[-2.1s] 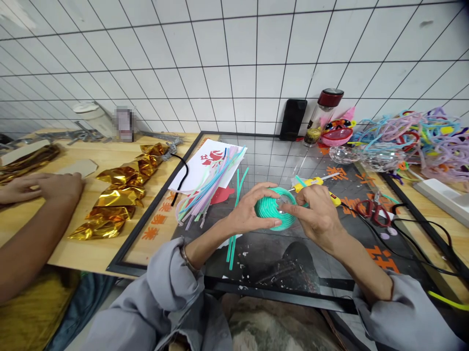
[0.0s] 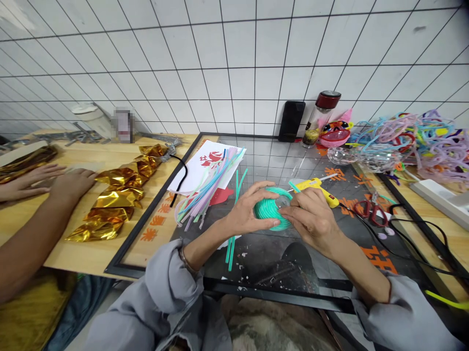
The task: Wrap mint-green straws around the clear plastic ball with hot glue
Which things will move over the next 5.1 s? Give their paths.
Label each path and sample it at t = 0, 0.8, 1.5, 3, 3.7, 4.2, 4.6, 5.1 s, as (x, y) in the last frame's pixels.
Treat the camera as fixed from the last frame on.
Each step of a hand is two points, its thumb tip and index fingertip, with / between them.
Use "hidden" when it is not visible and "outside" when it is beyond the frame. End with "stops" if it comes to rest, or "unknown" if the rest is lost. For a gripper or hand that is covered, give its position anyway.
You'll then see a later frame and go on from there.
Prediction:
yellow hot glue gun: (314, 184) (314, 184) (314, 184) (314, 184) (311, 186) (318, 173) (307, 176) (307, 176)
left hand: (279, 226)/(280, 199) (272, 203)/(278, 200) (272, 204)/(277, 200) (279, 222)/(275, 193) (275, 214)/(267, 186) (276, 209)/(267, 183) (278, 210)/(270, 185) (278, 213)/(271, 186)
right hand: (287, 211)/(279, 215) (288, 211)/(280, 215) (290, 212)/(279, 215) (308, 219)/(287, 210) (313, 190)/(320, 190) (314, 183)/(325, 177) (305, 185)/(315, 180) (305, 185)/(314, 180)

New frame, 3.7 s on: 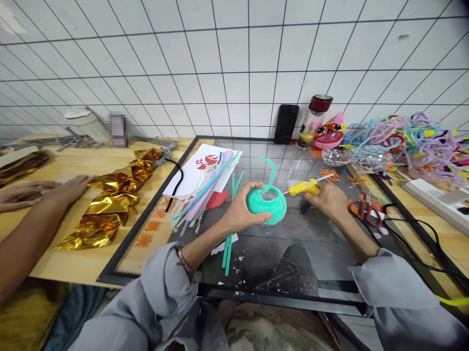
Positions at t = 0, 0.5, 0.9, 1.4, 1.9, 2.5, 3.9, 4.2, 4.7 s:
yellow hot glue gun: (306, 187) (312, 175) (301, 178) (301, 178) (302, 178) (303, 178) stops
left hand: (271, 217)/(262, 188) (272, 212)/(263, 186) (274, 213)/(266, 188) (274, 215)/(266, 189) (274, 216)/(267, 190) (273, 220)/(268, 190) (272, 225)/(271, 192) stops
right hand: (309, 191)/(316, 192) (309, 185)/(319, 179) (300, 187)/(310, 181) (300, 187)/(309, 182) (300, 188)/(309, 185) (301, 188)/(310, 184) (301, 190)/(311, 184) stops

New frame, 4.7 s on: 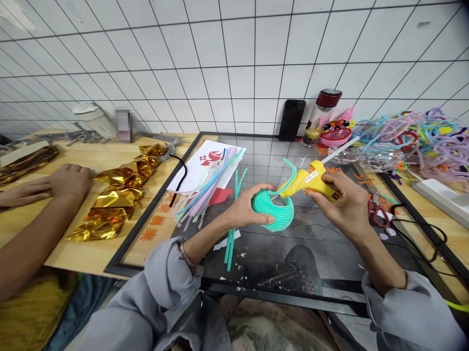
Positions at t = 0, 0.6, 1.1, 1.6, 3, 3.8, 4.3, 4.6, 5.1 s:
left hand: (275, 223)/(276, 191) (276, 224)/(276, 190) (275, 223)/(276, 189) (275, 222)/(275, 189) (273, 228)/(277, 196) (277, 230)/(281, 197) stops
right hand: (306, 190)/(317, 185) (308, 188)/(318, 182) (308, 188)/(318, 183) (308, 188)/(318, 180) (308, 189)/(316, 188) (282, 200)/(280, 194) (286, 201)/(288, 210) (285, 206)/(290, 216) (283, 209)/(286, 215)

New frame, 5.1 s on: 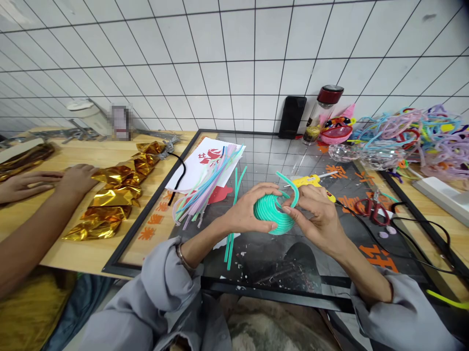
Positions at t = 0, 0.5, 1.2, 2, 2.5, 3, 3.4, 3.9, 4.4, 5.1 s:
right hand: (284, 207)/(286, 213) (284, 209)/(287, 214) (283, 208)/(286, 215) (282, 210)/(282, 215) (282, 210)/(278, 211) stops

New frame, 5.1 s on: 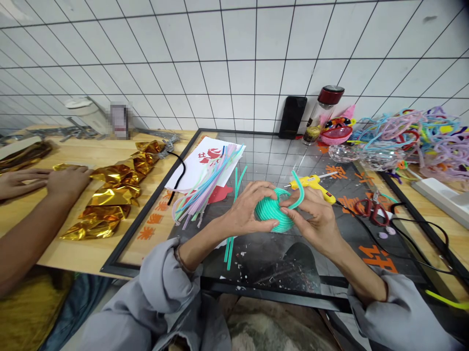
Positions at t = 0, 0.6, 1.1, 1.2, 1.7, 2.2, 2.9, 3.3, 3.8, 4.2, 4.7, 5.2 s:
left hand: (276, 224)/(278, 200) (275, 224)/(277, 203) (276, 225)/(279, 202) (276, 225)/(279, 203) (275, 224)/(280, 204) (275, 223)/(278, 204) (272, 222)/(278, 204) (273, 219)/(278, 203) (270, 206)/(273, 202) (270, 206)/(273, 203) (267, 204)/(271, 201) (279, 226)/(271, 200)
right hand: (282, 209)/(279, 208) (282, 209)/(279, 209) (283, 208)/(278, 209) (283, 208)/(278, 209) (283, 208)/(281, 207) (291, 202)/(299, 208) (288, 208)/(294, 207) (285, 207)/(292, 208) (281, 207)/(290, 211) (281, 207)/(289, 211) (303, 197)/(304, 194) (306, 190)/(317, 190)

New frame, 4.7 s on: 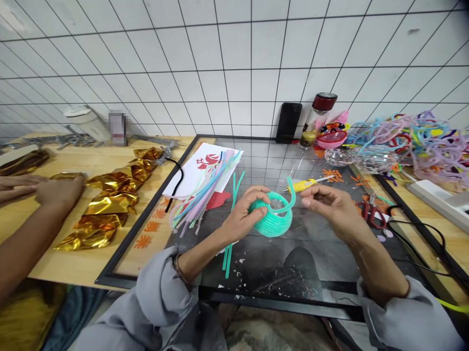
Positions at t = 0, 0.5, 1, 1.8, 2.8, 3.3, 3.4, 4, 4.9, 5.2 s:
yellow hot glue gun: (307, 185) (307, 187) (320, 177) (311, 182) stops
left hand: (265, 209)/(269, 206) (278, 231)/(269, 205) (277, 228)/(269, 204) (275, 220)/(266, 197) stops
right hand: (299, 201)/(301, 198) (304, 194)/(315, 193) (317, 187)/(331, 183) (307, 194)/(320, 189) (306, 195)/(317, 192) stops

